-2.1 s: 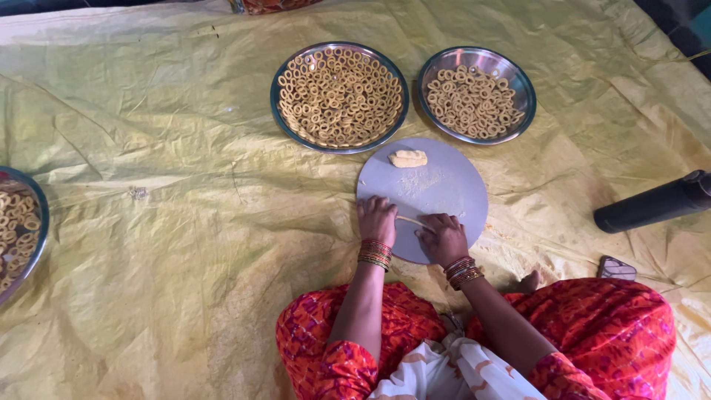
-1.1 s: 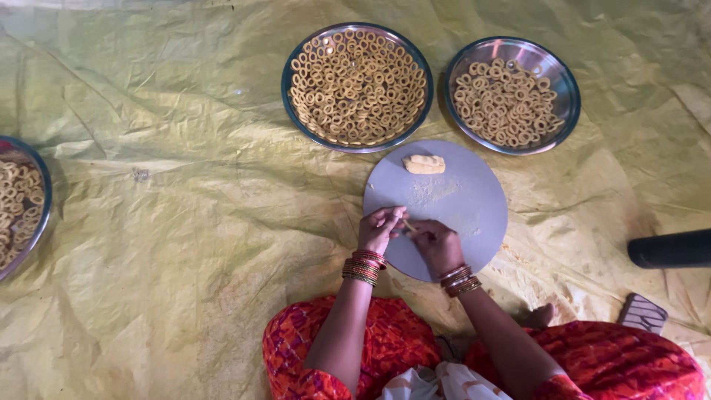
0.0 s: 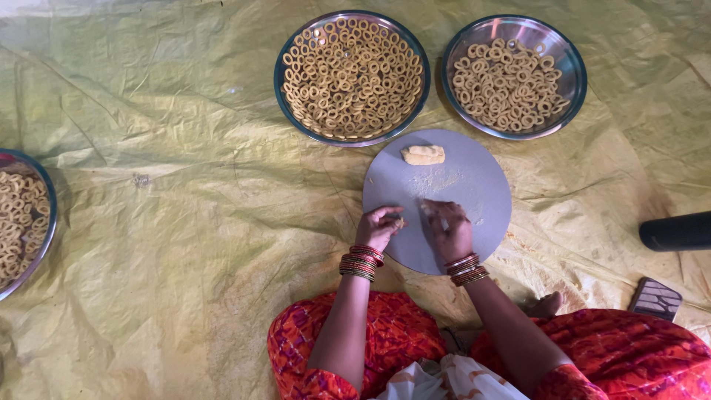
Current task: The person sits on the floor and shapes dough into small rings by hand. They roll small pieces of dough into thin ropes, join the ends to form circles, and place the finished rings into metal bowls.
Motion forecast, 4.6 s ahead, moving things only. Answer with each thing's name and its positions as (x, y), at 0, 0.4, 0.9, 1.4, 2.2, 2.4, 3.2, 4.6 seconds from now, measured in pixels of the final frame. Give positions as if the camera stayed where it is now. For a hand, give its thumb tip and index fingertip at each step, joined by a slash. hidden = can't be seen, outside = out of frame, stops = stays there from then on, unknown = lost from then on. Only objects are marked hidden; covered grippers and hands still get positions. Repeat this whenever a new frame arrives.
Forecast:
thin dough rope: (431, 213) (433, 215) (424, 227) (424, 227) (425, 239) (431, 231) (414, 232) hidden
small dough ring: (399, 222) (400, 216) (412, 228) (466, 193) hidden hidden hidden hidden
left hand: (401, 222)/(403, 209) (400, 213)/(402, 206) (408, 224)/(412, 210) (403, 211)/(405, 213) (417, 238)/(420, 227) (425, 240)/(429, 225) (415, 223)/(417, 212) (416, 227)/(422, 218)
right hand: (434, 214)/(426, 202) (433, 217)/(425, 200) (428, 231)/(420, 228) (458, 190)/(463, 181) (439, 233)/(435, 229) (449, 226)/(445, 225) (425, 242)/(419, 235) (436, 237)/(430, 221)

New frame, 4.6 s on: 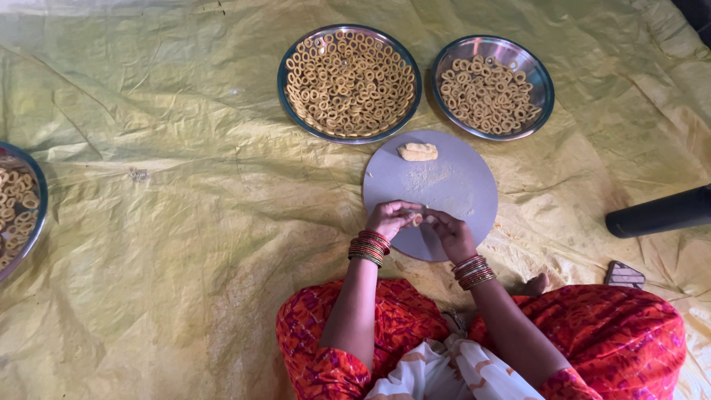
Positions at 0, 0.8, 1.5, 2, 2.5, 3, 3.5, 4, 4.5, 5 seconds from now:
thin dough rope: hidden (435, 217) (423, 216) (431, 209) (419, 217) (425, 213) (422, 214) (424, 215) (444, 180) hidden
small dough ring: (417, 219) (478, 165) hidden hidden hidden hidden hidden hidden hidden hidden
left hand: (414, 216)/(418, 208) (411, 211)/(408, 206) (417, 224)/(419, 216) (415, 217)/(421, 212) (422, 211)/(421, 206) (416, 215)/(422, 208) (420, 211)/(421, 202) (415, 206)/(423, 202) (406, 205)/(410, 200) (405, 238)/(384, 193)
right hand: (433, 225)/(427, 211) (475, 162)/(474, 153) (438, 221)/(436, 213) (449, 214)/(443, 205) (426, 227)/(424, 221) (430, 221)/(432, 210) (441, 211)/(437, 204) (431, 219)/(425, 214) (472, 178)/(464, 175) (415, 158)/(413, 142)

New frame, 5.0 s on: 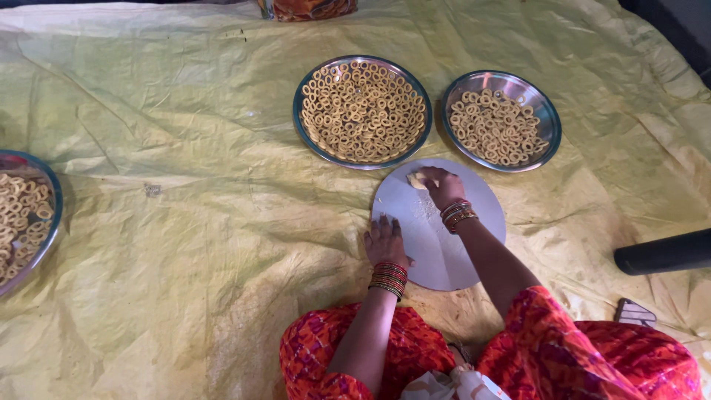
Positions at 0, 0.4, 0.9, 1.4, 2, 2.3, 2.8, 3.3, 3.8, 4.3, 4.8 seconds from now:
large dough lump: (421, 179) (424, 179) (428, 183) (444, 195) (436, 175) (418, 174) (425, 170) stops
short dough piece: hidden hidden (441, 175) (447, 244) (446, 234) stops
left hand: (413, 264)/(393, 217) (409, 260)/(393, 216) (410, 259)/(394, 216) (410, 258)/(393, 215) (408, 260)/(393, 217) (408, 262)/(392, 218) (407, 248)/(403, 223) (471, 261)/(449, 244) (548, 304)/(515, 257) (590, 340)/(556, 292) (560, 303)/(536, 281)
right hand: (424, 183)/(422, 168) (430, 192)/(430, 169) (440, 182)/(439, 170) (443, 251)/(455, 222) (439, 191)/(441, 175) (409, 185)/(426, 159) (470, 266)/(463, 247) (517, 267)/(479, 250) (661, 309)/(567, 257) outside/(633, 274) outside/(611, 272)

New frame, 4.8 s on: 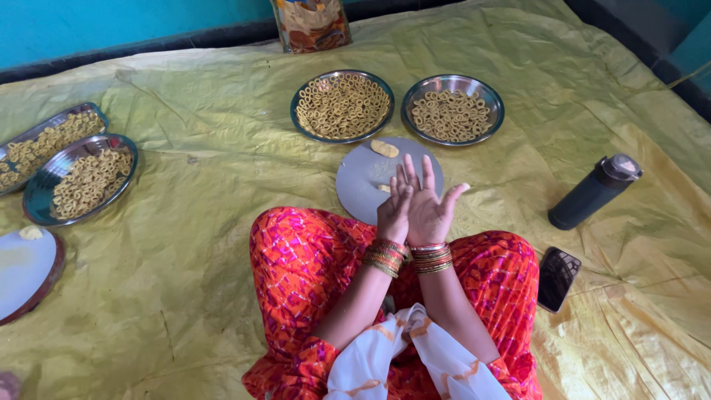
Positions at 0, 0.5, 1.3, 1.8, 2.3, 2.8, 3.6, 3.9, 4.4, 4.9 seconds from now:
short dough piece: (387, 189) (387, 189) (387, 189) (369, 170) (354, 163) stops
left hand: (407, 189)/(411, 190) (436, 238)/(444, 232) (394, 212)/(392, 210) (376, 185)/(358, 164) (379, 197)/(347, 163) (380, 202)/(350, 164) (374, 207)/(350, 166) (376, 205)/(349, 162) (376, 206)/(349, 164) (372, 210)/(346, 166)
right hand: (467, 189)/(422, 156) (486, 176)/(451, 146) (470, 183)/(449, 175) (391, 201)/(412, 188) (388, 163)/(414, 147) (378, 165)/(400, 143) (388, 171)/(397, 145) (381, 176)/(393, 146) (388, 155)/(402, 127) (388, 153)/(401, 123)

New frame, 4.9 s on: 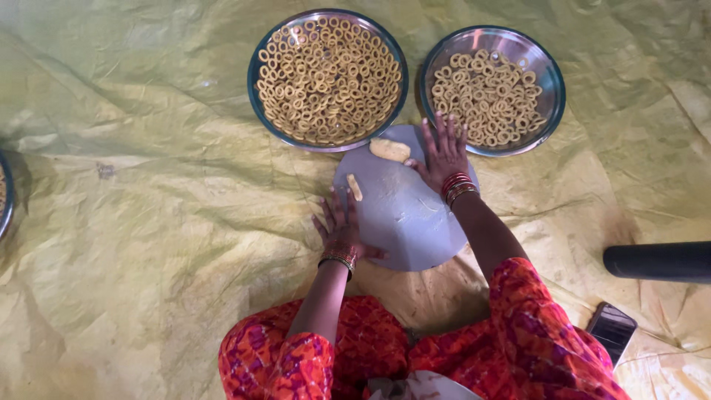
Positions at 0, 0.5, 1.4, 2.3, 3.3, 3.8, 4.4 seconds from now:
right hand: (406, 162)/(426, 117) (403, 169)/(427, 126) (373, 232)/(391, 189) (397, 201)/(400, 177) (405, 175)/(418, 151) (405, 195)/(432, 173) (383, 201)/(408, 169)

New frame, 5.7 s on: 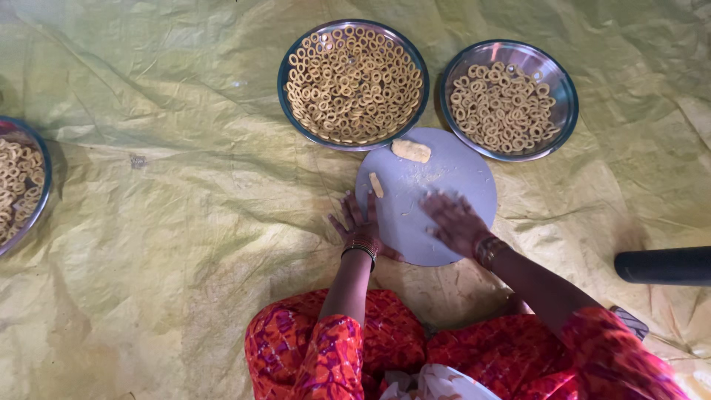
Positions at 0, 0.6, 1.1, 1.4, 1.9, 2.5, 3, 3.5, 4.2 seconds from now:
right hand: (429, 231)/(423, 201) (439, 201)/(483, 154) (441, 182)/(482, 145) (434, 224)/(462, 178) (430, 188)/(470, 149) (426, 166)/(470, 137) (416, 195)/(460, 162) (404, 216)/(421, 190) (420, 191)/(431, 168)

